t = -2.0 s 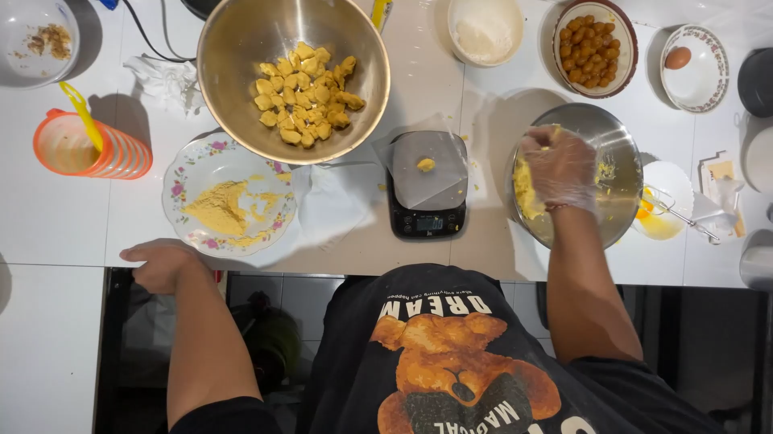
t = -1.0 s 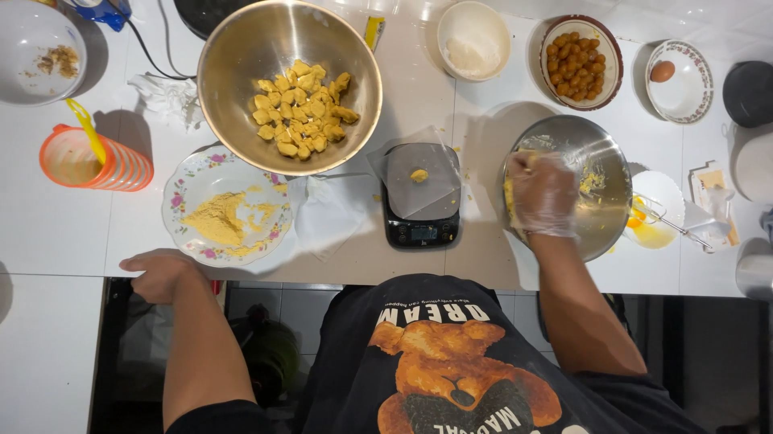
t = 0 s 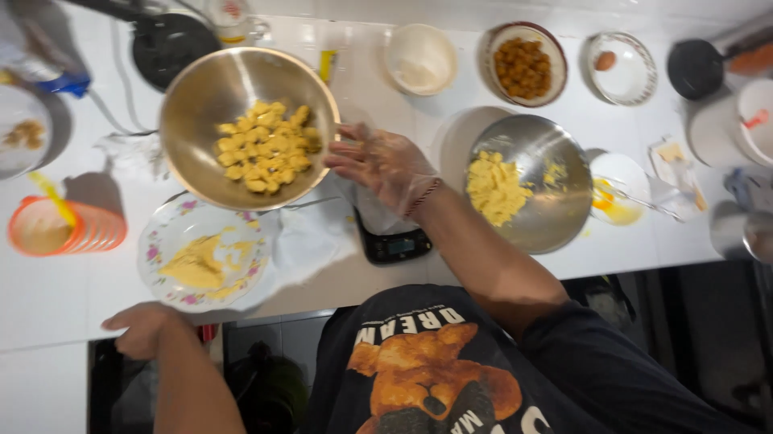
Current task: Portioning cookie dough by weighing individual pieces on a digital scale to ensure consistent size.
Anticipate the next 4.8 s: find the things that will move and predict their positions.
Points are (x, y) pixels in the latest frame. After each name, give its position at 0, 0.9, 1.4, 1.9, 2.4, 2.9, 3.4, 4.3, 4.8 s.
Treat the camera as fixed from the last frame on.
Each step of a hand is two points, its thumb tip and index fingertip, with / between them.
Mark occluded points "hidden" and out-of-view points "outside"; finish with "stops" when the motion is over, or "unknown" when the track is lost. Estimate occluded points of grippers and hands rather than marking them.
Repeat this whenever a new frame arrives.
small yellow dough piece: hidden (514, 174) (571, 166) (507, 176) (448, 186) (393, 195) (393, 195) (398, 195) (397, 202)
right hand: (356, 123)/(339, 135) (506, 193)/(507, 185) (586, 159)/(570, 168) (536, 153)/(550, 183) (401, 167)/(405, 189) (468, 165)/(465, 161) (511, 188)/(508, 180) (397, 199)/(394, 201) (446, 175)/(448, 181)

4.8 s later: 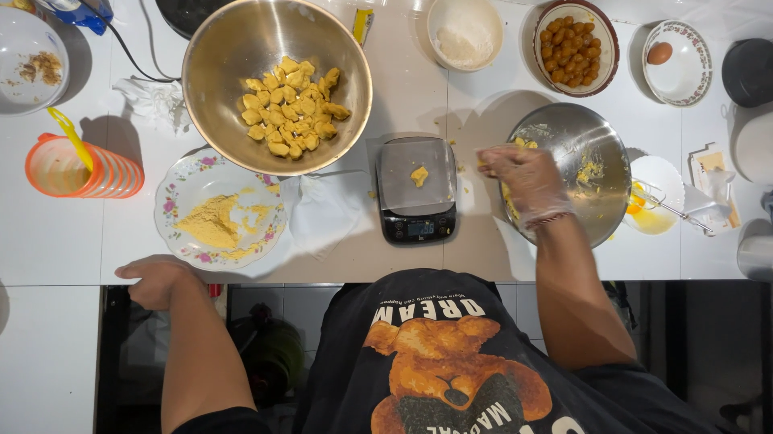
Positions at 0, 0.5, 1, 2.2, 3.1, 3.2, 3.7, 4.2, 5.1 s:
small yellow dough piece: (419, 176) (419, 176) (420, 175) (419, 170) (418, 163) (416, 170) (472, 169) hidden hidden
right hand: (479, 152)/(479, 159) (582, 179)/(583, 171) (420, 184)/(427, 177) (444, 173)/(443, 174) (405, 171)/(429, 172) (412, 172)/(420, 174) (475, 135)/(474, 166) (313, 73)/(299, 93) (524, 194)/(535, 180)

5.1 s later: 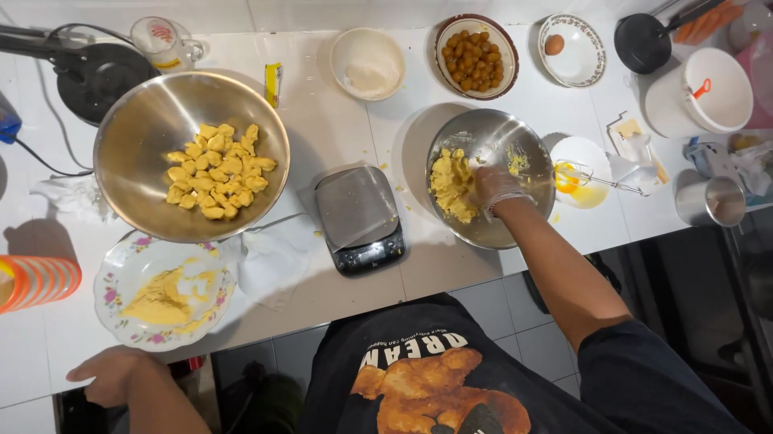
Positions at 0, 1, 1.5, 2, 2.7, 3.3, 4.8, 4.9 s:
small yellow dough piece: hidden (523, 181) (518, 172) (513, 188) (508, 189) hidden (356, 213) (356, 213)
right hand: (467, 197)/(474, 182) (531, 180)/(525, 162) (528, 177)/(530, 167) (522, 184)/(523, 180) (505, 177)/(502, 173) (430, 152)/(442, 191) (375, 206)/(357, 189) (367, 212)/(348, 198)

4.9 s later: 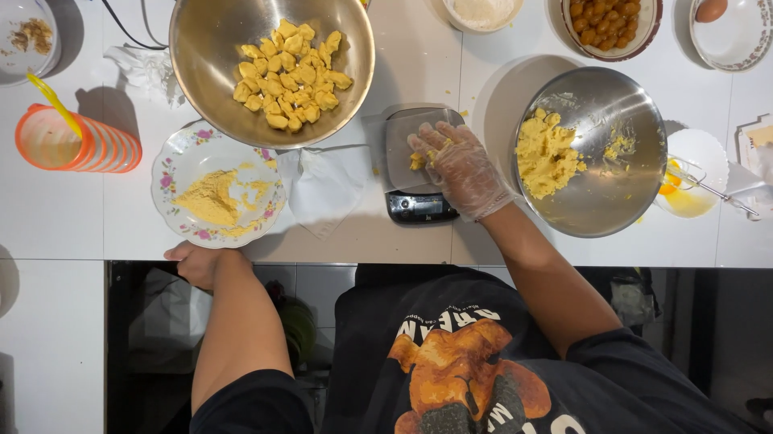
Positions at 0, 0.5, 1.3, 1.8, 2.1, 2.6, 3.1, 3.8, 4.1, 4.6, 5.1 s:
small yellow dough piece: (417, 160) (431, 156) (435, 122) hidden hidden hidden hidden hidden hidden hidden hidden
small yellow dough piece: hidden hidden hidden hidden hidden hidden (580, 146) (516, 158) (486, 164) (424, 160) (422, 156)
right hand: (430, 162)/(413, 141) (418, 164)/(430, 164) (428, 92)/(410, 99) (317, 22)/(304, 32) (539, 91)/(540, 76) (536, 170)/(543, 162) (583, 149)/(583, 135) (635, 126)/(632, 158) (488, 131)/(475, 159) (461, 144)/(449, 128) (418, 168)/(425, 158)

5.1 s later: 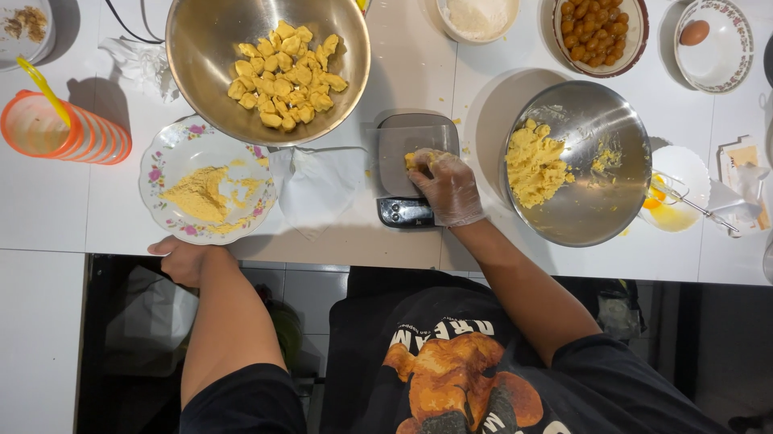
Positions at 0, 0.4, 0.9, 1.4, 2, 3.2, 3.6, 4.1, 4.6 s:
small yellow dough piece: (412, 160) (408, 159) (416, 161) (416, 161) (415, 159) (420, 170) (420, 170) (438, 157) (455, 125)
right hand: (408, 173)/(416, 162) (414, 168)/(410, 165) (504, 145)/(501, 132) (579, 157)/(574, 140) (410, 169)/(415, 160) (622, 161)/(633, 144) (437, 176)/(440, 159) (439, 154)/(432, 151) (454, 98)/(441, 98)

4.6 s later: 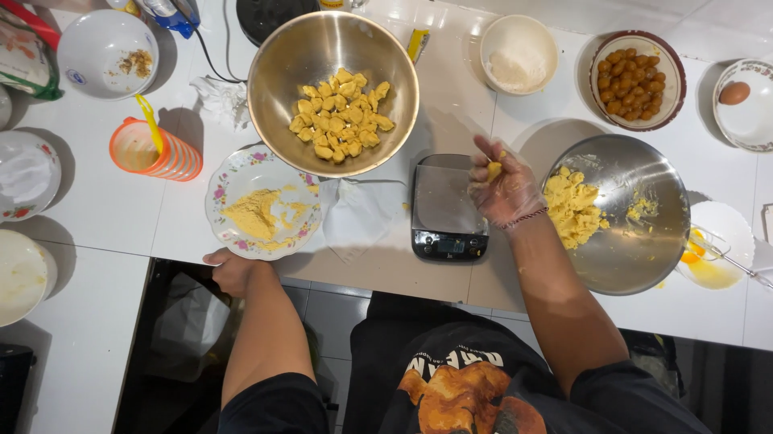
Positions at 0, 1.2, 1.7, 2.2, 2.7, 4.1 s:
small yellow dough piece: hidden hidden hidden (584, 179) (632, 224) hidden
right hand: (494, 145)/(482, 144) (594, 171)/(589, 153) (569, 188)/(582, 170) (587, 178)/(584, 171) (669, 188)/(649, 209) (487, 161)/(489, 189)

